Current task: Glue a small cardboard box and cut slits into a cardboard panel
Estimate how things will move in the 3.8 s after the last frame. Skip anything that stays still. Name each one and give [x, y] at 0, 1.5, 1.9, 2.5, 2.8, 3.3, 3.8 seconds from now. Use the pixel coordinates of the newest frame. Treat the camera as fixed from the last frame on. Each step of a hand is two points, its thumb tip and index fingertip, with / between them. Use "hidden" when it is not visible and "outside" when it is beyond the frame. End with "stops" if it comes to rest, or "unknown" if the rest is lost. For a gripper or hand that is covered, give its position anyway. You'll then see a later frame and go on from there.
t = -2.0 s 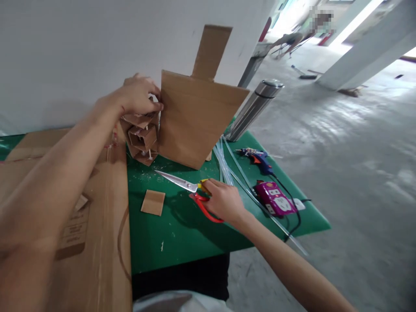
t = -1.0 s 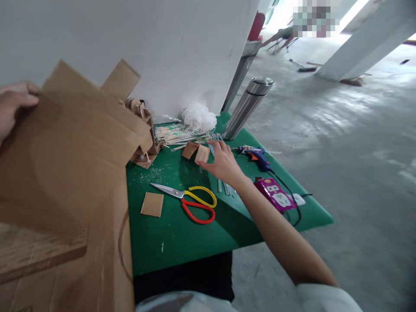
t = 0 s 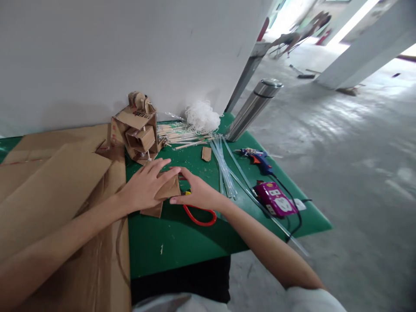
small cardboard box: [168, 186] [169, 196] stops
blue hot glue gun: [257, 159] [262, 151] [206, 185] [203, 173] [203, 171] [208, 171] [201, 168]
left hand: [168, 196]/[178, 171] [163, 204]/[175, 189] [163, 204]/[175, 190] [162, 205]/[175, 189] [163, 205]/[174, 189] [163, 205]/[174, 189] [160, 200]/[173, 189]
right hand: [169, 202]/[169, 169] [255, 160]/[260, 159] [211, 197]/[215, 191] [203, 182]/[212, 179] [204, 181]/[212, 178] [208, 182]/[214, 172] [207, 178]/[211, 168]

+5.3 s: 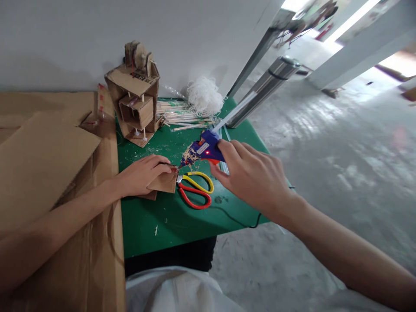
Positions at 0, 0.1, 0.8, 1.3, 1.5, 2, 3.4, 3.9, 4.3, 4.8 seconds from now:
small cardboard box: [164, 179] [164, 180] [164, 180] [164, 180] [164, 180] [165, 179] [162, 183] [171, 191] [175, 205] [175, 210]
blue hot glue gun: [205, 148] [205, 149] [205, 150] [205, 151] [207, 150] [204, 161] [198, 164] [250, 182] [235, 195] [212, 194]
left hand: [154, 182]/[170, 172] [154, 183]/[170, 173] [155, 186]/[170, 174] [155, 185]/[171, 173] [154, 185]/[170, 173] [156, 186]/[170, 171] [151, 179]/[170, 172] [157, 191]/[166, 173] [168, 220]/[170, 175] [167, 229]/[170, 192]
right hand: [216, 159]/[217, 148] [215, 160]/[216, 149] [217, 161]/[216, 149] [217, 162]/[215, 150] [217, 162]/[218, 151] [199, 166]/[198, 165] [193, 169]/[194, 167] [228, 190]/[234, 201] [215, 201]/[219, 204] [202, 206]/[205, 203]

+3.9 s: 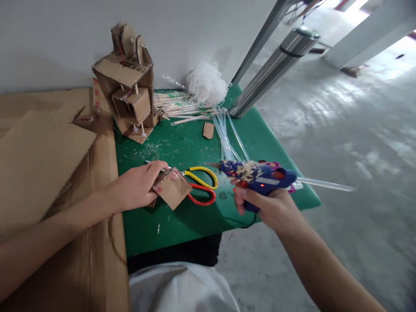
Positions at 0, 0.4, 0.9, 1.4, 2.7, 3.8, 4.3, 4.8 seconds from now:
small cardboard box: [172, 188] [176, 202] [176, 208] stops
blue hot glue gun: [257, 177] [239, 191] [214, 191] [211, 190] [218, 188] [211, 191] stops
left hand: [157, 189]/[166, 169] [169, 219]/[170, 172] [169, 228]/[171, 189] stops
right hand: [232, 186]/[238, 197] [218, 198]/[223, 201] [204, 204]/[207, 200] [204, 199]/[209, 198] [207, 199]/[211, 205] [210, 201]/[206, 209] unknown

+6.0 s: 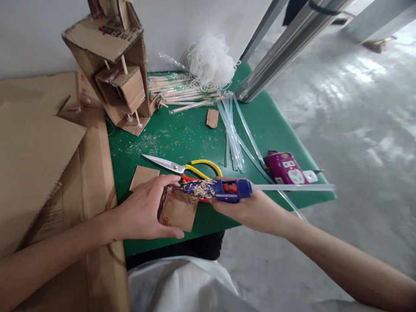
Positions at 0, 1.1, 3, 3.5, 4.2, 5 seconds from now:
left hand: [184, 237]/[177, 179] [173, 248]/[184, 209] [118, 149]/[113, 174] [151, 183]/[140, 185] [168, 242]/[169, 185] [169, 239]/[170, 192]

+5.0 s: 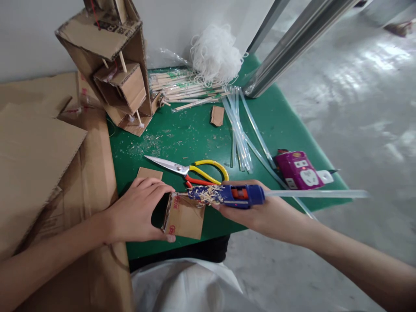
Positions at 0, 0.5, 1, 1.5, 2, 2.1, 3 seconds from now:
left hand: [173, 244]/[173, 195] [174, 244]/[173, 194] [188, 255]/[177, 179] [185, 241]/[179, 189] [184, 248]/[185, 210] stops
right hand: [214, 204]/[218, 206] [230, 205]/[236, 215] [229, 204]/[238, 213] [233, 205]/[244, 214] [233, 206]/[248, 213] [232, 205]/[247, 212] unknown

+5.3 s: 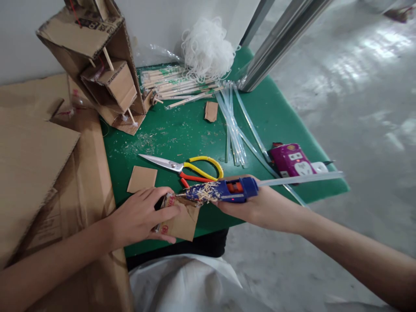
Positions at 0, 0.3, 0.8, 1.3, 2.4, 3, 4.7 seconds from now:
blue hot glue gun: [223, 191] [223, 191] [224, 191] [227, 191] [234, 192] [238, 194] [249, 196]
right hand: [219, 198]/[226, 212] [235, 196]/[234, 212] [239, 196]/[235, 210] [242, 196]/[237, 210] [252, 200]/[247, 214] [256, 202]/[252, 216] [251, 205]/[255, 220]

